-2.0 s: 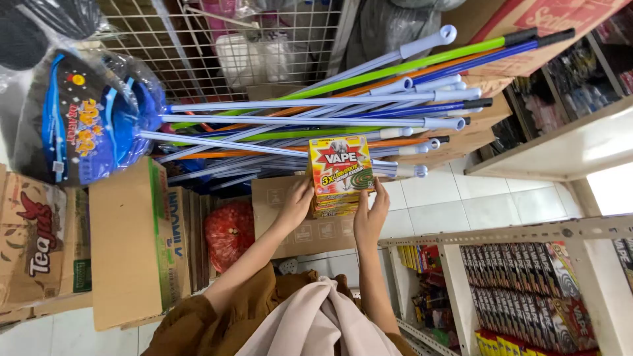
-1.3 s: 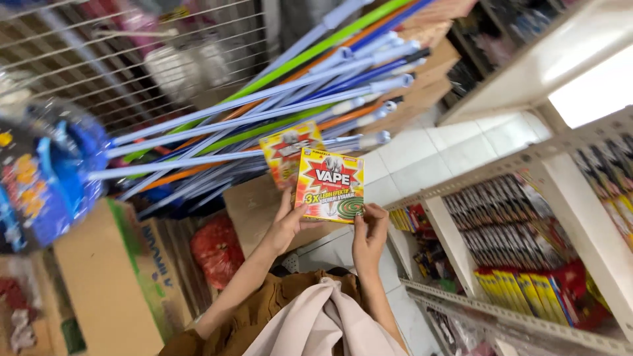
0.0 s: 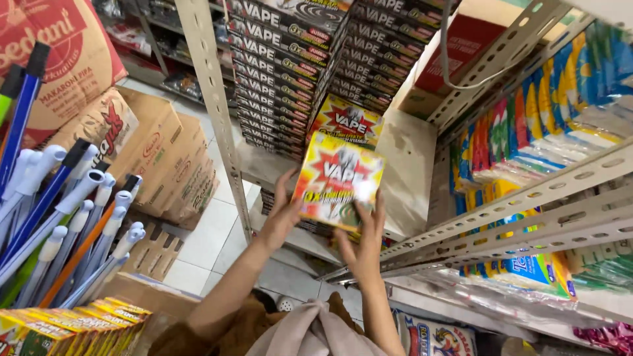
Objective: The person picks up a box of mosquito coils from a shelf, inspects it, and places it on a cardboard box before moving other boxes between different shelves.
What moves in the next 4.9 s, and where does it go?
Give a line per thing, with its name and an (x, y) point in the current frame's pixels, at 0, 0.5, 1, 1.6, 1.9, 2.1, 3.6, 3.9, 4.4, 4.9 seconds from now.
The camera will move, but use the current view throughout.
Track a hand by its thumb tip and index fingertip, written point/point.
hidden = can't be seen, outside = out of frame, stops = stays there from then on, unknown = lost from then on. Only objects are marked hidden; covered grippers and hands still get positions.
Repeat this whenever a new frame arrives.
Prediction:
yellow VAPE mosquito coil box: (338, 182) (347, 146) (355, 128) (366, 124) (366, 124) (366, 124) (366, 124) (366, 124) hidden hidden
yellow VAPE mosquito coil box: (14, 341) (14, 341) (14, 341) (14, 341) (14, 341) outside (250, 266) (325, 208) (357, 145) (418, 120)
left hand: (298, 198)/(295, 170) (320, 181)/(306, 155) (318, 187)/(308, 157) (119, 335)/(111, 315) outside outside (228, 298)/(222, 268) (288, 233)/(283, 205) (336, 196)/(328, 163) (265, 267)/(267, 248)
right hand: (337, 232)/(359, 204) (347, 177)/(372, 154) (357, 162)/(387, 144) (217, 251)/(218, 234) (101, 335)/(98, 308) (77, 354)/(82, 322) (281, 258)/(289, 228) (338, 259)/(356, 231) (366, 180)/(390, 166) (399, 183)/(427, 182)

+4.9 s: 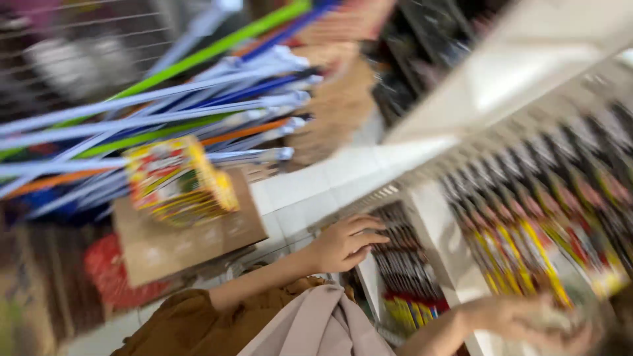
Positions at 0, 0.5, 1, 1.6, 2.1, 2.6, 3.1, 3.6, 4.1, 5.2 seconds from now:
yellow VAPE mosquito coil box: (163, 173) (155, 172) (177, 185) (404, 321) outside outside outside outside outside (534, 197)
left hand: (367, 248)/(386, 237) (164, 200)/(139, 186) (154, 209)/(150, 202) (351, 317)/(369, 272) outside outside outside outside outside/(469, 352) (478, 249)/(509, 202)
right hand: (552, 297)/(582, 323) (227, 181)/(234, 161) (208, 206)/(215, 195) outside/(448, 352) outside outside outside outside outside (514, 241)/(553, 235)

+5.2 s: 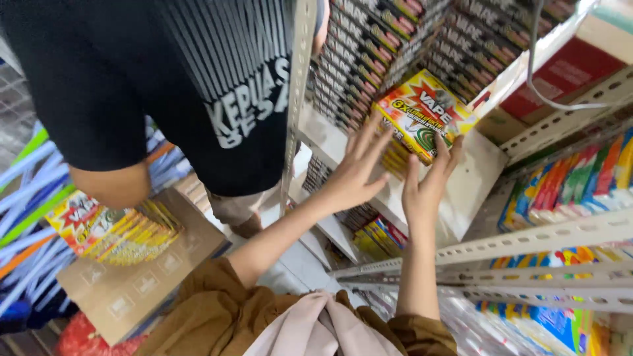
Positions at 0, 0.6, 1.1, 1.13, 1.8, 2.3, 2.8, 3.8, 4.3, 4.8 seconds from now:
yellow VAPE mosquito coil box: (425, 115) (427, 128) (427, 128) (427, 128) (427, 128) (427, 128) (427, 128) (427, 128) hidden hidden
yellow VAPE mosquito coil box: (84, 218) (84, 218) (84, 218) (84, 218) (64, 253) (68, 257) (192, 247) (405, 206) (431, 141) (430, 141)
left hand: (391, 180)/(391, 128) (336, 246)/(341, 201) (183, 275)/(170, 261) (174, 277)/(159, 264) (93, 283)/(86, 278) (57, 287)/(60, 276) (163, 277)/(163, 247) (347, 203)/(365, 162) (392, 221)/(401, 166) (302, 223)/(315, 198)
right hand: (416, 160)/(440, 141) (399, 194)/(432, 176) (208, 235)/(198, 218) (198, 239)/(188, 223) (110, 256)/(113, 233) (119, 259)/(128, 253) (137, 266)/(140, 227) (376, 249)/(414, 246) (431, 185)/(454, 166) (372, 213)/(398, 210)

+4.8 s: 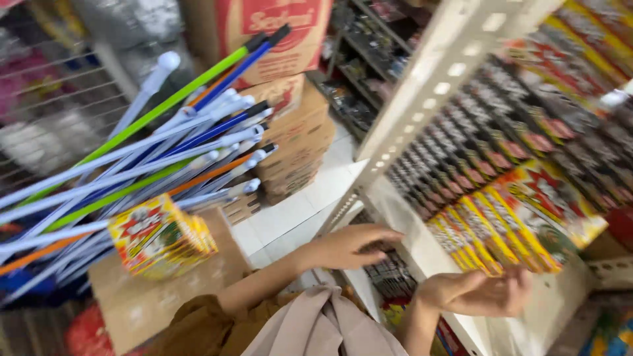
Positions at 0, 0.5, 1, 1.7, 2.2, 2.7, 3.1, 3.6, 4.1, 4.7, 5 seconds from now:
yellow VAPE mosquito coil box: (146, 233) (165, 230) (172, 227) (241, 247) (312, 261) (454, 263) (561, 215) (554, 211) stops
yellow VAPE mosquito coil box: hidden hidden hidden (152, 239) (152, 239) (152, 239) (152, 239) (152, 239) (152, 239) (153, 239) (154, 254)
left hand: (382, 259)/(401, 236) (170, 244)/(156, 230) (157, 253)/(151, 247) (200, 273)/(202, 252) (264, 273)/(274, 247) (387, 249)/(404, 230) (493, 274)/(519, 217) (432, 270)/(459, 240) (238, 269)/(230, 250) (157, 273)/(151, 272) (145, 282)/(149, 281)
right hand: (478, 269)/(510, 274) (219, 228)/(221, 210) (187, 244)/(194, 225) (163, 275)/(173, 232) (251, 284)/(263, 250) (406, 311)/(466, 311) (550, 267)/(594, 261) (538, 281)/(592, 293) (275, 243)/(276, 225) (185, 265)/(190, 242) (196, 266)/(198, 262)

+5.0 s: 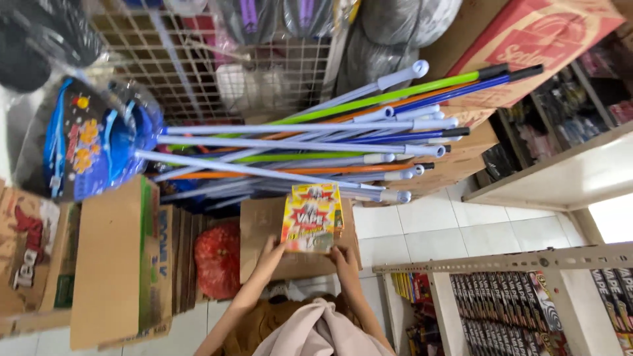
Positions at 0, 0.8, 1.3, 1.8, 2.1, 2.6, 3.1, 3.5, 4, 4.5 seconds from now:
yellow VAPE mosquito coil box: (310, 223) (358, 247) (392, 262) (511, 294) outside outside outside outside stops
left hand: (288, 240)/(286, 240) (325, 259)/(327, 242) (356, 265)/(361, 246) (436, 276)/(448, 256) (544, 352)/(562, 322) outside outside outside outside (355, 254)/(356, 242)
right hand: (334, 250)/(333, 246) (335, 252)/(359, 226) (412, 274)/(438, 248) (501, 348)/(565, 333) outside outside outside outside outside (484, 344)/(481, 336)

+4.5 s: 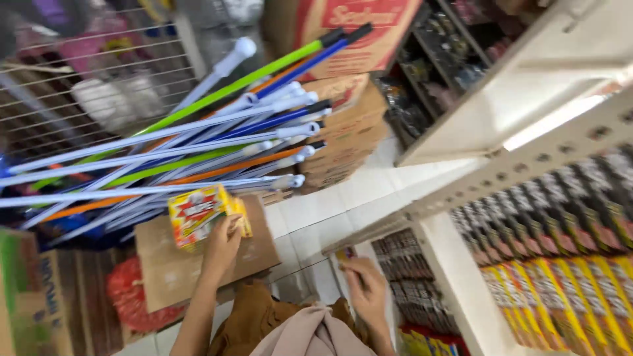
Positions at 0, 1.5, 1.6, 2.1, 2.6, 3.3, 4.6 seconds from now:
yellow VAPE mosquito coil box: (199, 215) (243, 234) (246, 243) (279, 253) (430, 314) outside hidden
left hand: (239, 227)/(239, 216) (209, 262)/(212, 240) (215, 266)/(215, 242) (243, 270)/(252, 246) (378, 306)/(396, 274) outside (251, 254)/(238, 233)
right hand: (351, 274)/(348, 268) (200, 261)/(205, 223) (242, 239)/(255, 207) (303, 267)/(324, 245) (391, 349)/outside outside (283, 251)/(282, 230)

